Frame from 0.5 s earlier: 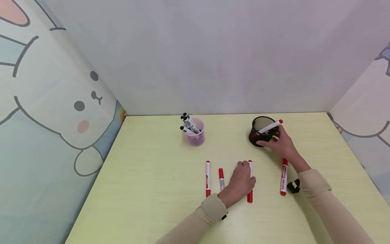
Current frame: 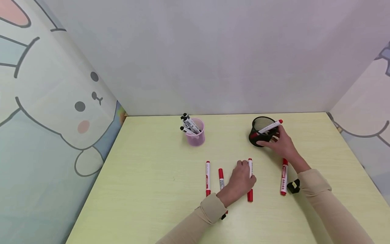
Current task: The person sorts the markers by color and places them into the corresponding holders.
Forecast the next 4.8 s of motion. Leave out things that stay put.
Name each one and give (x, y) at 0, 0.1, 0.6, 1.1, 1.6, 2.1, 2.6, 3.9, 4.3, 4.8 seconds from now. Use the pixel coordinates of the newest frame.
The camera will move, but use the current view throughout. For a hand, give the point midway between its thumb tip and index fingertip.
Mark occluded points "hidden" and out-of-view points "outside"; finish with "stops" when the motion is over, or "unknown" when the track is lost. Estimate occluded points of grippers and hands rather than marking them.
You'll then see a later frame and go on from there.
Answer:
white marker with red cap: (250, 180) (250, 179) (252, 172) (253, 162) (253, 150) (253, 136) (254, 124) (264, 115) (265, 118) (267, 122)
left hand: (253, 173) (253, 172) (255, 164) (256, 154) (255, 143) (255, 132) (257, 120) (269, 112) (269, 117) (270, 121)

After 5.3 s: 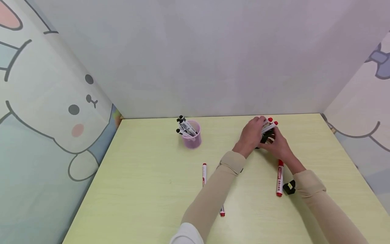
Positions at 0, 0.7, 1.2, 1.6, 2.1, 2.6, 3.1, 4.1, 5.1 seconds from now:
thick white marker with red cap: (280, 178) (280, 178) (280, 178) (280, 178) (280, 178) (280, 178) (280, 178) (280, 178) (267, 175)
left hand: (266, 125) (267, 126) (264, 123) (260, 128) (261, 136) (267, 150) (274, 165) (284, 179) (271, 180)

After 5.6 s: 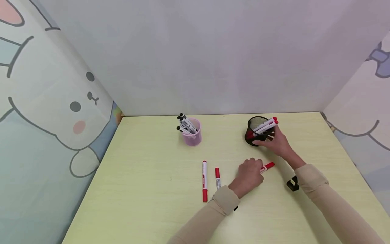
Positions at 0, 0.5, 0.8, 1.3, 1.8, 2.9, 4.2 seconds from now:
thick white marker with red cap: (260, 171) (258, 173) (257, 174) (258, 174) (256, 177) (261, 172) (261, 134)
left hand: (262, 176) (261, 173) (263, 167) (263, 180) (258, 179) (263, 173) (264, 136)

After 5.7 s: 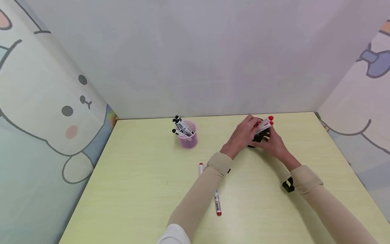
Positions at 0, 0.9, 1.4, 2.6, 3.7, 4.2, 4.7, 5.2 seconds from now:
left hand: (264, 125) (263, 133) (261, 131) (257, 139) (248, 156) (244, 166) (237, 177) (231, 185)

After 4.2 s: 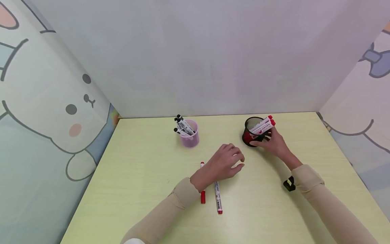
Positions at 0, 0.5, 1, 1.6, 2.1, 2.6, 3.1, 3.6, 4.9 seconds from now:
slim white marker with red cap: (218, 191) (218, 191) (218, 191) (218, 191) (218, 192) (220, 191) (226, 189) (230, 182) (239, 157)
left hand: (245, 165) (238, 176) (232, 184) (221, 191) (219, 192) (221, 194) (226, 190) (229, 184) (239, 160)

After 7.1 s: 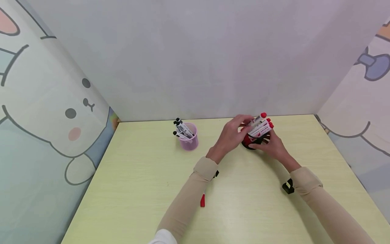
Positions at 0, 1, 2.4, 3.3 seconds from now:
left hand: (255, 124) (260, 125) (269, 132) (265, 131)

